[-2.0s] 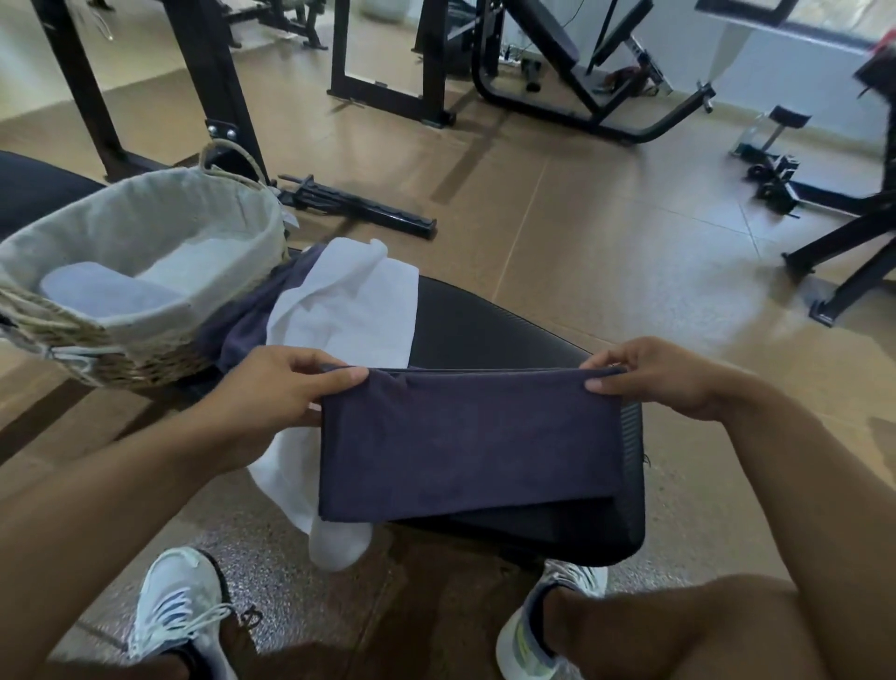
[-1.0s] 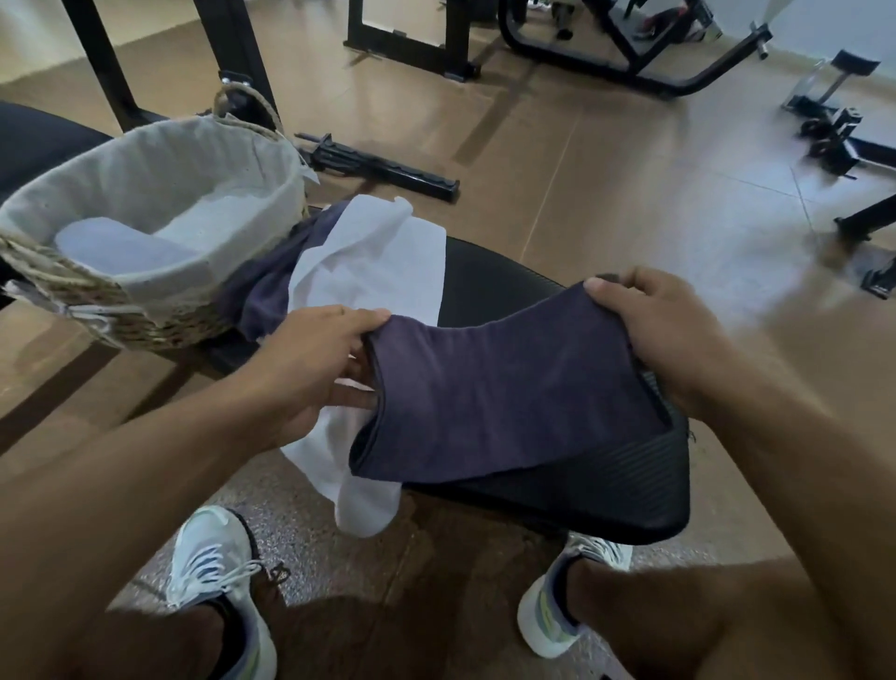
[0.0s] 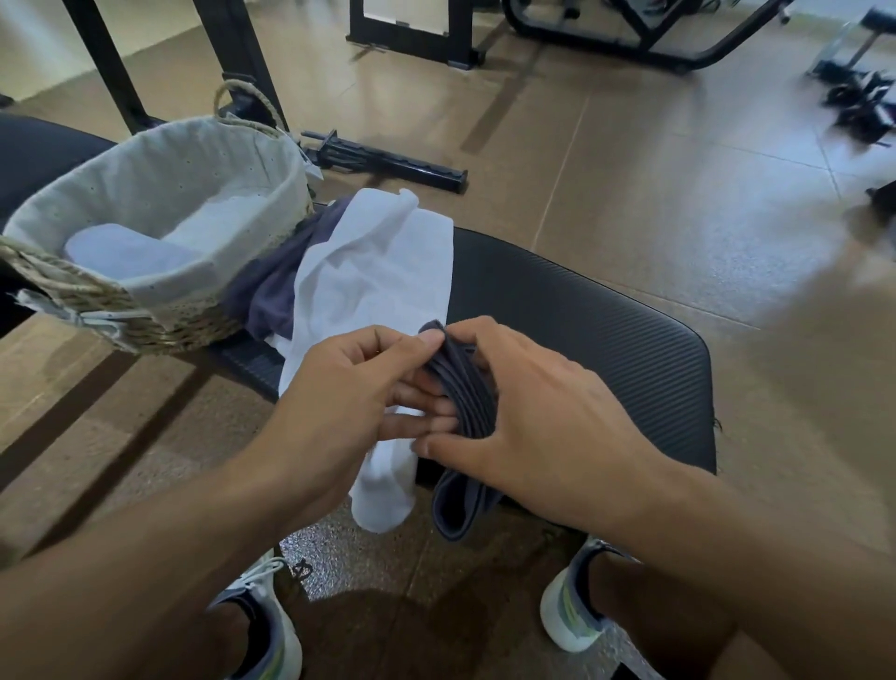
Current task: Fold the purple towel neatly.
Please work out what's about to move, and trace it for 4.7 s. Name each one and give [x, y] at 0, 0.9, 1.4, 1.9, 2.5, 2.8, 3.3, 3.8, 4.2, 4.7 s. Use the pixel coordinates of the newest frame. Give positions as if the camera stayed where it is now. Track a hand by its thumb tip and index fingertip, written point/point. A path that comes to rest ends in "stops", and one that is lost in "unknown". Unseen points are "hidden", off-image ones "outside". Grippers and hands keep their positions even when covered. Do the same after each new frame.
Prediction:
purple towel: [466, 418] [533, 453] [578, 391] [533, 376] [527, 414] [533, 406] [530, 415] [546, 406] [522, 390] [510, 319]
left hand: [439, 334]/[435, 367] [478, 333]/[475, 347] [527, 444]/[544, 385] [490, 357]/[488, 325] [484, 461]/[484, 435] [492, 372]/[461, 394] [489, 404]/[484, 335] [520, 422]/[482, 389] [546, 433]/[531, 375] [482, 315]/[451, 288]
right hand: [412, 434]/[430, 339] [592, 394]/[574, 402] [592, 380]/[596, 358] [556, 352]/[563, 319] [567, 446]/[580, 419] [561, 388]/[565, 383] [552, 403]/[570, 386] [571, 388]/[573, 353] [522, 402]/[519, 314] [535, 382]/[540, 342]

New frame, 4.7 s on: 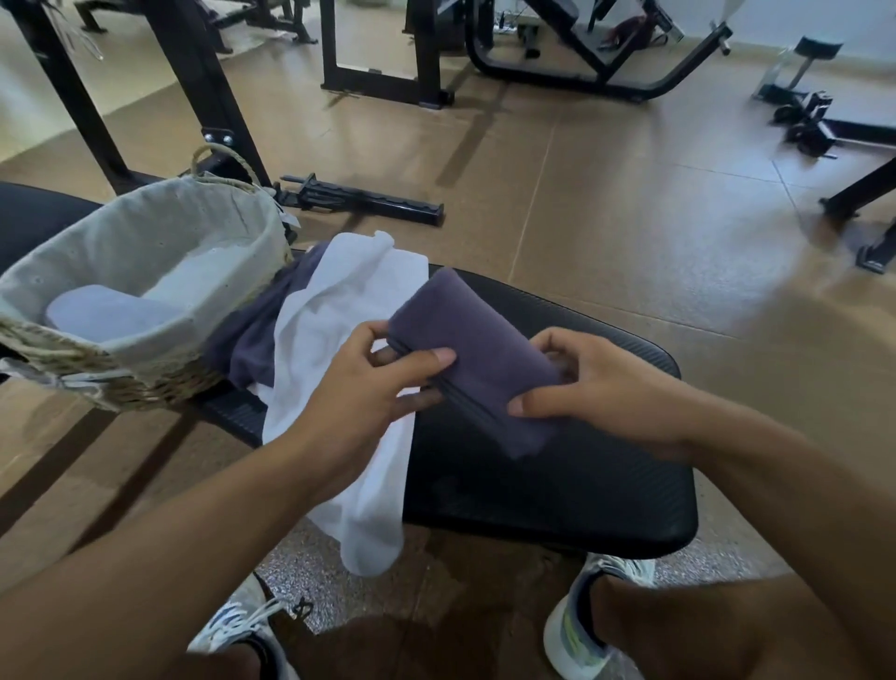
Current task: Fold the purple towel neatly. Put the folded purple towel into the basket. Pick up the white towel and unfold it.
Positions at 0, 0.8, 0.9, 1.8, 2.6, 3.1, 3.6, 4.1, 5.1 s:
purple towel: [477, 359] [471, 401] [463, 391] [215, 222] [190, 288] [169, 282] stops
white towel: [329, 344] [329, 344] [329, 344] [329, 344] [329, 344] [329, 344] [329, 344] [315, 407] [524, 408]
left hand: [452, 356]/[424, 328] [454, 343]/[441, 335] [439, 331]/[432, 327] [202, 334]/[157, 313] [223, 354]/[178, 326] [232, 354]/[181, 325] [253, 332]/[207, 273] [287, 364]/[282, 364] [484, 519]/[469, 421]
right hand: [509, 414]/[511, 375] [467, 366]/[467, 316] [463, 355]/[462, 301] [215, 177]/[208, 139] [174, 266]/[193, 273] [200, 295]/[224, 287] [295, 268]/[284, 265] [369, 410]/[366, 401] [608, 288]/[614, 305]

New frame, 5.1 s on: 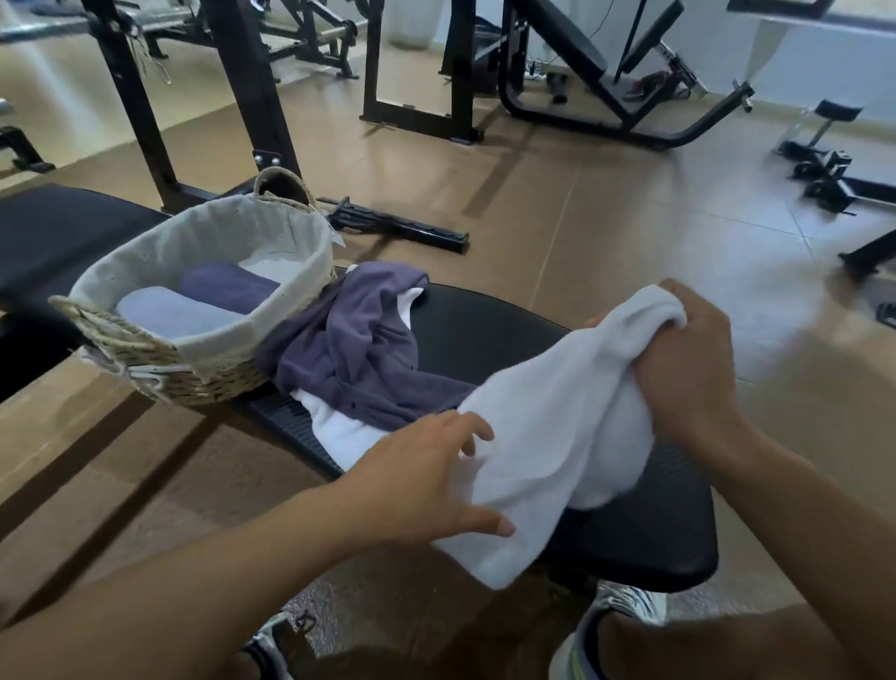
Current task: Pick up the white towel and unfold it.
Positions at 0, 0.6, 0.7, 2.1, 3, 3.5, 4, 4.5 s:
white towel: [560, 428] [520, 449] [510, 449] [511, 429] [515, 439] [524, 472] [517, 476] [518, 480]
left hand: [515, 532]/[502, 438] [450, 362]/[440, 403] [433, 342]/[424, 383] [428, 441]/[403, 429] [469, 408]/[446, 426] [515, 401]/[526, 393] [528, 411]/[530, 406] [533, 424]/[524, 421]
right hand: [643, 321]/[648, 338] [566, 389]/[588, 398] [564, 434]/[586, 437] [611, 466]/[643, 479] [567, 395]/[557, 393] [529, 400]/[540, 387] [523, 411]/[521, 395] [523, 410]/[519, 411]

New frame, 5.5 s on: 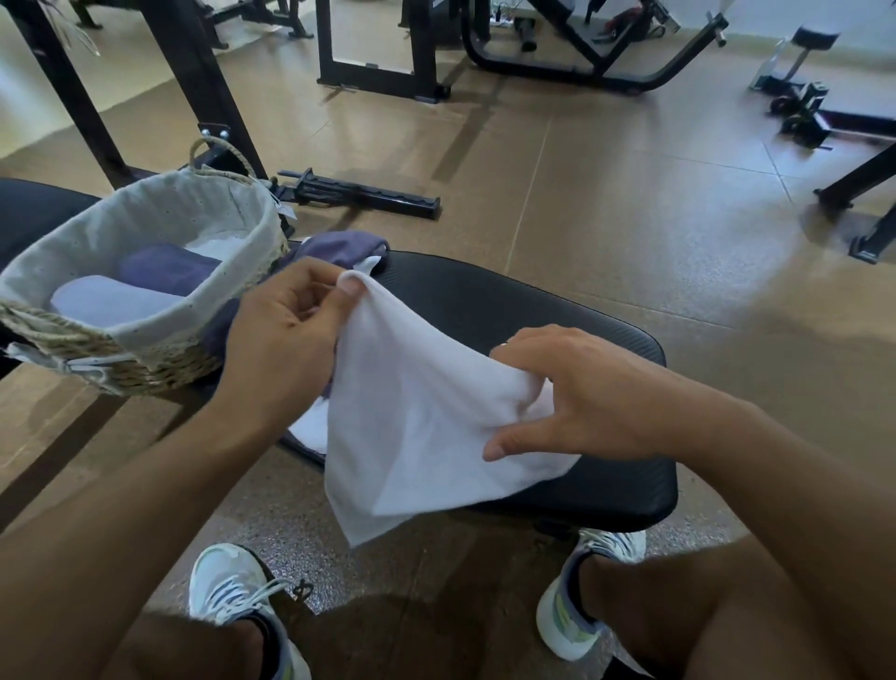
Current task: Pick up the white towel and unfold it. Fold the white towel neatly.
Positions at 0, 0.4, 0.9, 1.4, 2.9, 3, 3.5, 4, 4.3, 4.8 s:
white towel: [427, 418] [422, 389] [418, 384] [417, 383] [495, 414] [495, 423] [467, 460] [468, 461] [469, 462] [468, 470]
left hand: [350, 271]/[357, 292] [289, 243]/[297, 255] [284, 264]/[289, 277] [284, 265]/[297, 284] [359, 283]/[359, 294] [378, 291]/[372, 306] [447, 343]/[436, 348] [449, 356]/[444, 358] [444, 353]/[448, 355] [480, 397]/[447, 381]
right hand: [476, 451]/[504, 407] [533, 397]/[544, 355] [552, 343]/[565, 346] [572, 352]/[553, 322] [605, 284]/[621, 301] [586, 288]/[607, 306] [457, 360]/[467, 329] [463, 376]/[461, 351] [459, 371]/[468, 360] [457, 401]/[449, 344]

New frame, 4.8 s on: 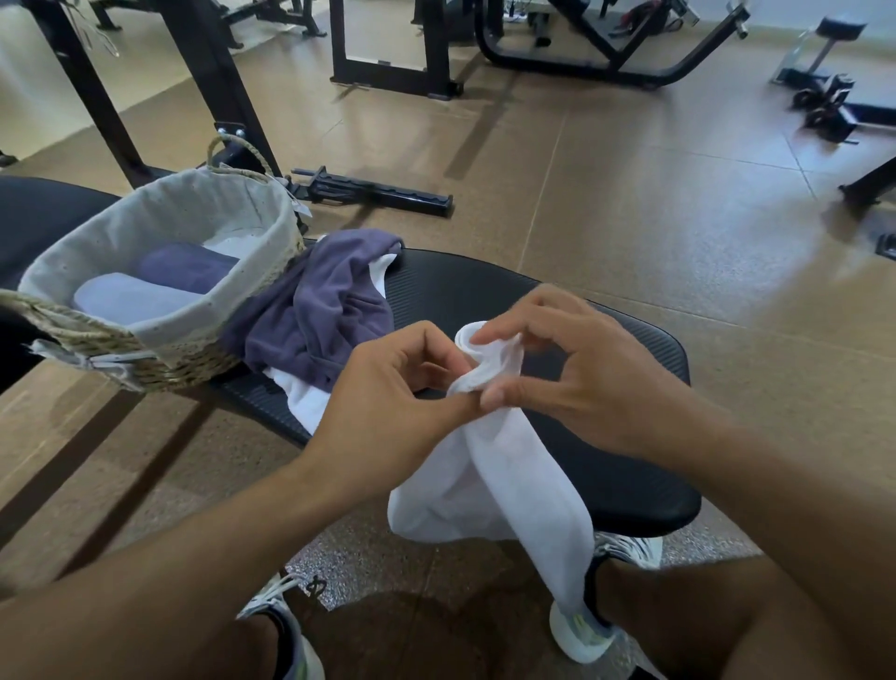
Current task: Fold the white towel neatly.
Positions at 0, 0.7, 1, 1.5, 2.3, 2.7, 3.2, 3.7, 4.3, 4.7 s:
white towel: [490, 474] [516, 463] [500, 478] [548, 442] [532, 419] [532, 419] [532, 414] [537, 412] [552, 422] [539, 413]
left hand: [503, 399]/[468, 382] [469, 347]/[474, 343] [498, 366]/[506, 355] [490, 504]/[506, 458] [418, 359]/[413, 354] [427, 377]/[412, 367] [424, 347]/[419, 327] [451, 382]/[464, 338] [464, 354]/[459, 371] [453, 367]/[434, 361]
right hand: [479, 402]/[470, 344] [554, 399]/[545, 387] [496, 404]/[527, 375] [560, 305]/[572, 325] [636, 377]/[633, 367] [628, 381]/[627, 368] [620, 370]/[629, 374] [641, 365]/[673, 347] [674, 371]/[630, 373] [614, 347]/[626, 352]

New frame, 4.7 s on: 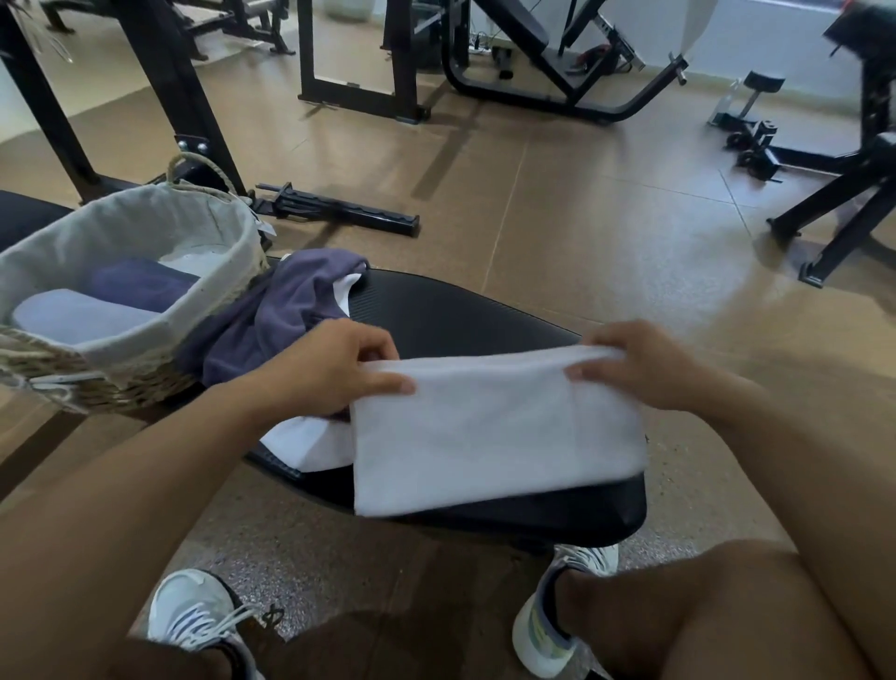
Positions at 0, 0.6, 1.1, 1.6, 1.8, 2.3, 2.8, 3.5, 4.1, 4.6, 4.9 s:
white towel: [497, 430] [489, 411] [496, 413] [493, 415] [495, 414] [495, 413] [495, 414] [494, 410] stops
left hand: [415, 386]/[397, 381] [429, 473]/[409, 451] [408, 457]/[392, 452] [398, 489]/[389, 463] [387, 479]/[386, 465] [398, 480]/[390, 467] [387, 481]/[394, 469] [389, 464]/[393, 459] [375, 456]/[387, 458] [380, 472]/[389, 459] [394, 446]/[390, 444]
right hand: [567, 367]/[577, 371] [588, 468]/[592, 446] [615, 440]/[612, 442] [616, 481]/[610, 455] [614, 463]/[615, 456] [613, 446]/[616, 437] [606, 456]/[608, 443] [611, 454]/[614, 446] [623, 452]/[619, 448] [619, 471]/[606, 452] [614, 457]/[605, 445]

